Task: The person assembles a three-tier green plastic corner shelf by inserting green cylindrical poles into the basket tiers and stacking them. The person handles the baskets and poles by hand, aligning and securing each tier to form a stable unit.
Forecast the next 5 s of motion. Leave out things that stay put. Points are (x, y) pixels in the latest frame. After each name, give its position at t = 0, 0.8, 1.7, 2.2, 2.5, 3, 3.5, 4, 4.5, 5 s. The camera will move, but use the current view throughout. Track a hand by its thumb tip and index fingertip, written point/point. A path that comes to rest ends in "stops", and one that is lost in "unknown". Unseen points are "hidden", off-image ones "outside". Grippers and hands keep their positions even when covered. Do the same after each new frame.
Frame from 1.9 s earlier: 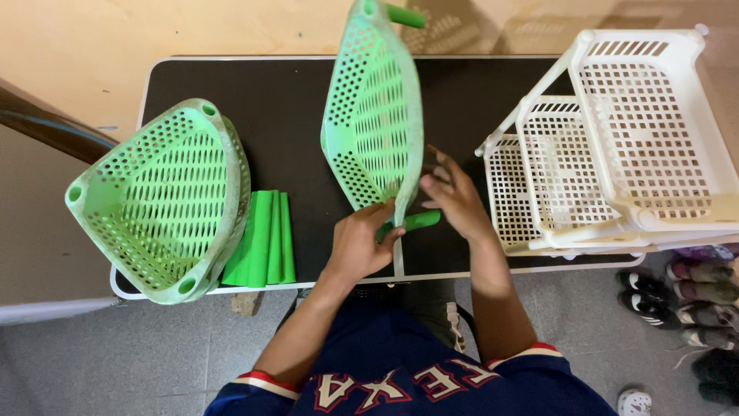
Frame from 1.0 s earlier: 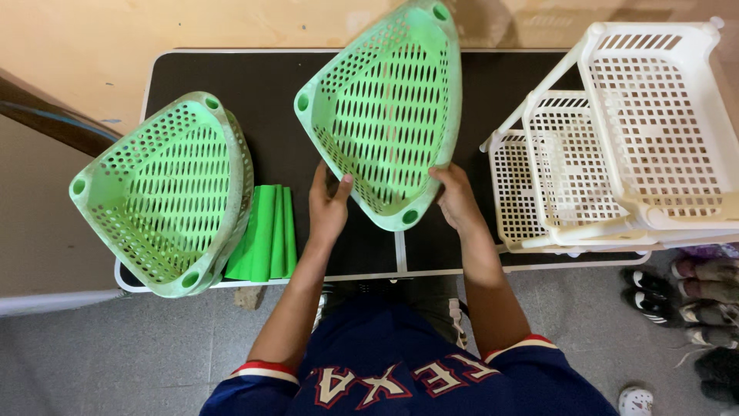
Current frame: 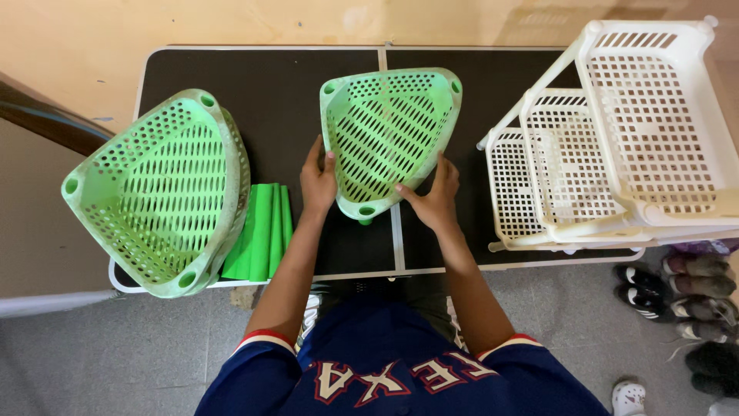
green triangular basket with feet: (387, 139) (376, 142) (376, 142) (376, 142) (376, 142) (376, 142) (376, 142) (376, 142) (371, 136) (366, 126)
green plastic pole: (261, 231) (261, 231) (248, 242) (236, 235) (233, 225) (284, 199) (379, 173) (380, 173) (396, 170) (415, 143)
left hand: (331, 151)/(320, 136) (264, 231)/(258, 222) (249, 297)/(227, 288) (237, 290)/(217, 281) (212, 278)/(235, 279) (261, 245)/(281, 254) (356, 225)/(358, 218) (368, 233)/(317, 202) (364, 210)/(327, 180) (364, 201)/(324, 164)
right hand: (397, 187)/(441, 152) (313, 174)/(313, 157) (258, 209)/(251, 190) (246, 194)/(244, 174) (243, 183)/(240, 163) (295, 160)/(293, 132) (370, 175)/(382, 131) (401, 185)/(380, 146) (393, 179)/(401, 135) (396, 177)/(389, 150)

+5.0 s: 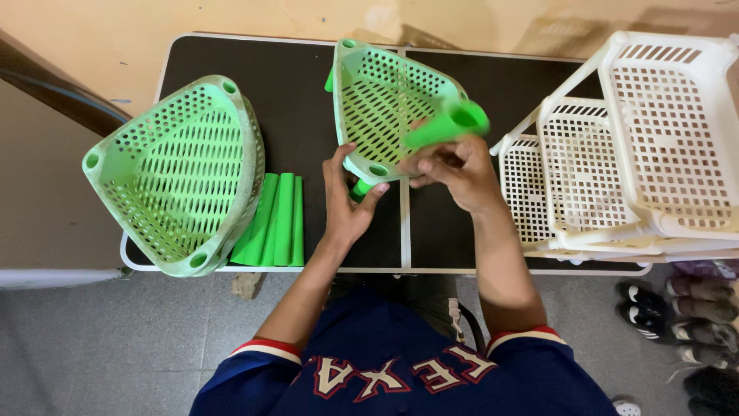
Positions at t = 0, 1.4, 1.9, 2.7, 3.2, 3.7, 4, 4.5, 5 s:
green triangular basket with feet: (393, 111) (407, 105) (392, 98) (405, 170) (413, 92) (417, 110) (414, 119) (414, 124) (406, 128)
green plastic pole: (445, 126) (468, 140) (436, 110) (376, 151) (371, 9) (391, 0) (385, 6) (379, 5) (365, 15)
left hand: (387, 183)/(351, 144) (402, 201)/(370, 155) (388, 186)/(347, 140) (317, 209)/(312, 132) (327, 144)/(267, 93) (388, 176)/(364, 144) (388, 185)/(363, 154) (388, 187)/(364, 160) (367, 174)/(352, 157)
right hand: (423, 159)/(417, 133) (415, 172)/(442, 140) (437, 146)/(427, 122) (458, 148)/(456, 135) (465, 137)/(475, 123) (444, 158)/(464, 147) (441, 163)/(461, 151) (436, 159)/(462, 148) (450, 150)/(496, 128)

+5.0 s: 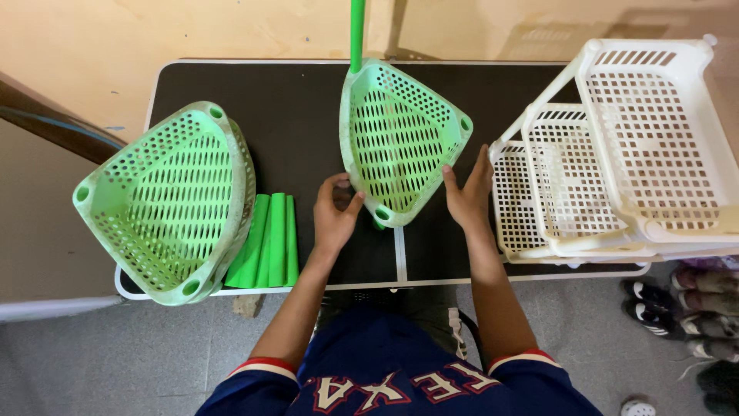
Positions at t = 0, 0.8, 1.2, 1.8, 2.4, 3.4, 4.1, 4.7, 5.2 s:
green triangular basket with feet: (400, 141) (400, 141) (400, 141) (400, 141) (400, 141) (400, 141) (394, 147) (394, 142) (375, 134)
green plastic pole: (357, 32) (357, 32) (357, 32) (357, 32) (357, 32) (357, 32) (358, 59) (370, 57) (341, 43)
green plastic pole: (277, 239) (277, 239) (277, 239) (277, 236) (225, 222) (371, 161) (415, 161) (427, 149) (447, 157)
left hand: (362, 194)/(347, 178) (253, 280)/(243, 275) (275, 303)/(253, 296) (264, 290)/(253, 287) (161, 246)/(190, 227) (346, 197)/(311, 163) (401, 238)/(365, 192) (412, 226)/(372, 183) (419, 231)/(377, 190)
right hand: (444, 167)/(489, 143) (281, 208)/(273, 192) (279, 211)/(275, 192) (283, 201)/(276, 187) (251, 232)/(243, 213) (358, 185)/(370, 149) (397, 172)/(415, 139) (401, 168)/(431, 117) (413, 178)/(439, 137)

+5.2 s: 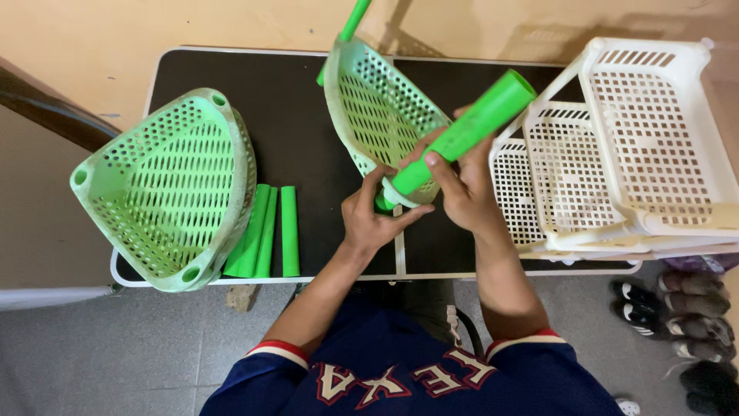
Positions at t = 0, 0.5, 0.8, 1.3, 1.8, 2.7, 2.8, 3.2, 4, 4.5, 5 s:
green triangular basket with feet: (383, 116) (376, 89) (385, 91) (392, 120) (394, 128) (385, 114) (384, 117) (383, 120) (381, 127) stops
green plastic pole: (354, 20) outside outside outside (439, 2) (495, 51) (488, 49) (483, 50) (476, 62) stops
green plastic pole: (461, 134) (492, 143) (486, 137) (362, 86) (316, 92) (302, 23) (298, 29) (297, 39) (293, 48) stops
green plastic pole: (290, 231) (290, 231) (290, 231) (290, 231) (290, 231) (290, 231) (290, 231) (290, 231) (290, 231) (273, 239) (285, 229)
left hand: (430, 208)/(390, 167) (432, 218)/(398, 165) (434, 208)/(394, 156) (361, 186)/(327, 140) (315, 182)/(299, 130) (368, 159)/(333, 134) (368, 161)/(333, 136) (369, 161)/(333, 140) (314, 181)/(307, 181) (290, 286)/(273, 258) (291, 274)/(290, 258)
right hand: (429, 152)/(456, 111) (450, 160)/(487, 117) (444, 163)/(468, 125) (481, 117)/(484, 101) (462, 149)/(454, 123) (401, 159)/(414, 151) (399, 160)/(413, 153) (397, 161)/(415, 154) (363, 155)/(365, 139) (286, 211)/(269, 197) (299, 206)/(274, 197)

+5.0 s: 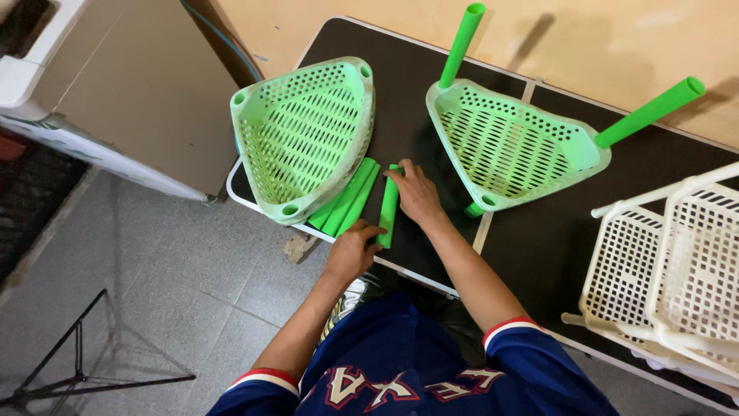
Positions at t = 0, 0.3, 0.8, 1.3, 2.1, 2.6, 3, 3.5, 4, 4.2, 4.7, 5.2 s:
green triangular basket with feet: (510, 147) (510, 147) (510, 147) (510, 147) (511, 146) (509, 160) (504, 164) (504, 152) (506, 141) (505, 140) (523, 149) (520, 146)
green plastic pole: (649, 113) (649, 113) (649, 113) (649, 113) (671, 99) (650, 146) (642, 155) (662, 149) (696, 152) (709, 149) outside outside
green plastic pole: (461, 46) (461, 46) (461, 46) (461, 46) (468, 35) (480, 53) (476, 61) (477, 42) (491, 31) (490, 29) (513, 28) (504, 20)
green plastic pole: (389, 206) (397, 194) (394, 145) (519, 154) (638, 164) (609, 142) (616, 138) (650, 147) (656, 152) (668, 156) (675, 184) (680, 198)
left hand: (379, 247)/(384, 232) (384, 209)/(385, 197) (391, 186)/(383, 167) (465, 198)/(467, 177) (508, 206)/(459, 159) (503, 207)/(485, 169) (508, 211)/(487, 178) (512, 216)/(490, 176) (522, 224)/(499, 176) (525, 225)/(504, 177) (534, 242)/(518, 191) (537, 250)/(522, 205)
right hand: (404, 190)/(387, 174) (404, 191)/(391, 175) (385, 169)/(399, 133) (485, 155)/(489, 143) (584, 157)/(613, 131) (567, 135)/(577, 110) (564, 136)/(572, 106) (583, 150)/(604, 113) (586, 156)/(622, 117) (590, 160)/(624, 126) outside/(707, 152) outside/(712, 170)

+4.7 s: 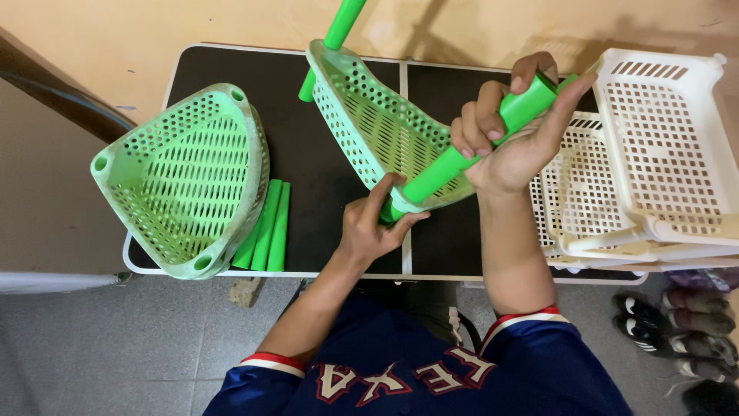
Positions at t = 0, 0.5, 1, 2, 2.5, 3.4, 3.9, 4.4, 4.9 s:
green triangular basket with feet: (390, 133) (385, 132) (372, 127) (398, 116) (399, 131) (390, 139) stops
green plastic pole: (567, 83) (577, 85) (551, 63) (533, 44) (513, 80) (492, 80) stops
green plastic pole: (345, 23) (333, 18) (311, 15) (306, 21) (335, 33) (311, 62) stops
green plastic pole: (476, 141) (481, 152) (458, 138) (435, 151) (433, 163) (403, 177) stops
left hand: (428, 215)/(397, 174) (430, 222)/(403, 186) (420, 208)/(383, 175) (422, 198)/(389, 153) (367, 156)/(333, 134) (357, 169)/(321, 144) (328, 154)/(319, 135) (153, 221)/(133, 210) (154, 250)/(126, 247)
right hand: (594, 86)/(514, 99) (612, 102)/(520, 114) (565, 93)/(473, 87) (454, 150)/(497, 128) (446, 155)/(485, 145) (447, 159)/(487, 138) (476, 118)/(479, 104) (245, 142)/(239, 129) (226, 168)/(241, 142)

